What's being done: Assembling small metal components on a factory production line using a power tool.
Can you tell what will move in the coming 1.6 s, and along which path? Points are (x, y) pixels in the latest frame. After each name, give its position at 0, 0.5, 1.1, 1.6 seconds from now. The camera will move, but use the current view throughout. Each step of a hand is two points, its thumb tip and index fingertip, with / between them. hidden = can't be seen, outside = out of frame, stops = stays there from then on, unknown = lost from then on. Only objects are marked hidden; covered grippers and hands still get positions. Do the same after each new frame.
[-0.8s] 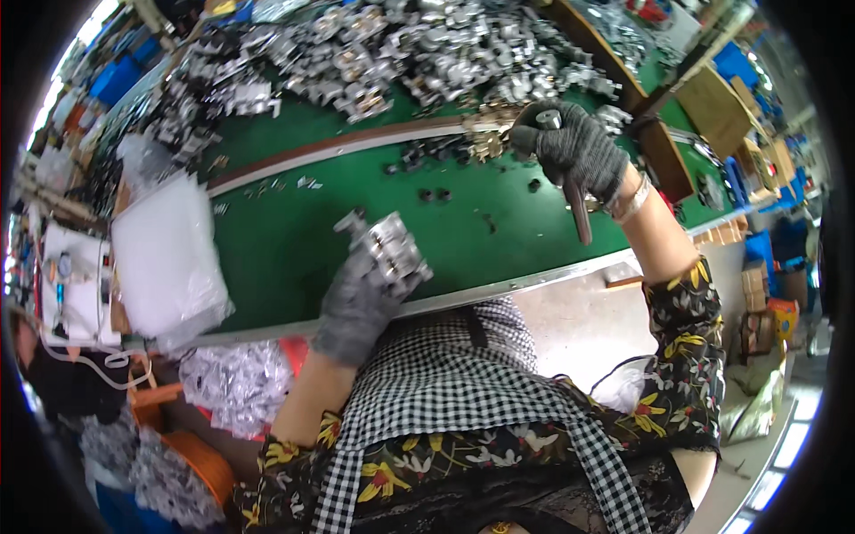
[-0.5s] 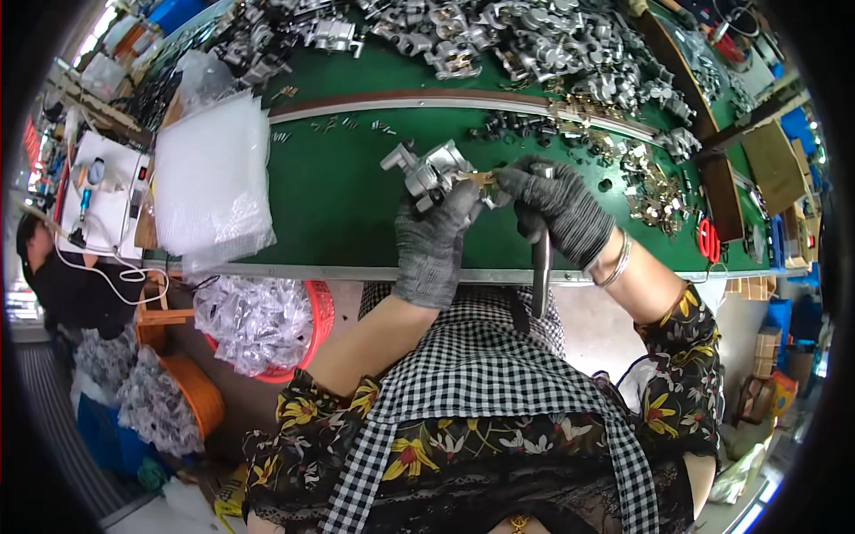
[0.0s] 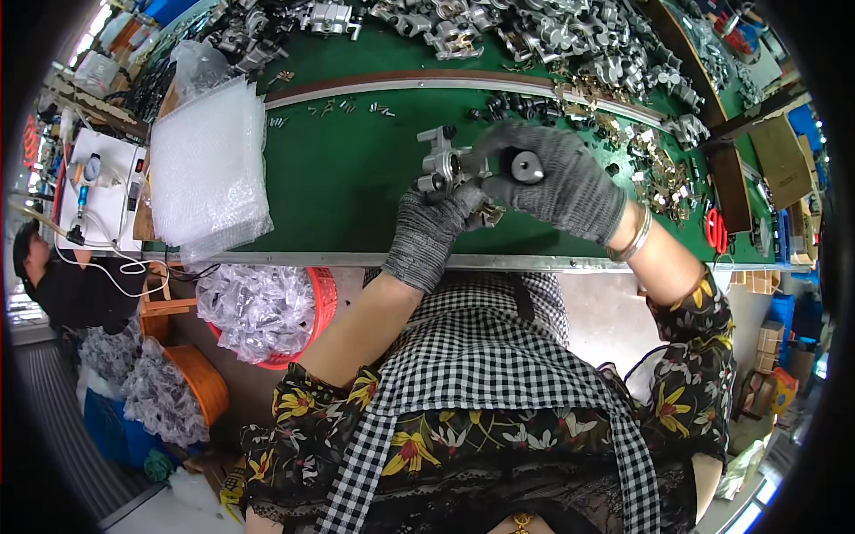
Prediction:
silver cast metal housing: (446, 168) (448, 170) (434, 219) (402, 274)
metal hand tool with long handle: (525, 168) (503, 184) (472, 162) (406, 231)
small brass plate: hidden hidden (442, 214) (411, 277)
left hand: (475, 182)/(476, 180) (466, 163)/(478, 163) (416, 192)/(440, 193) (369, 254)/(395, 246)
right hand: (488, 192)/(487, 159) (480, 204)/(470, 174) (448, 196)/(441, 180) (415, 244)/(409, 237)

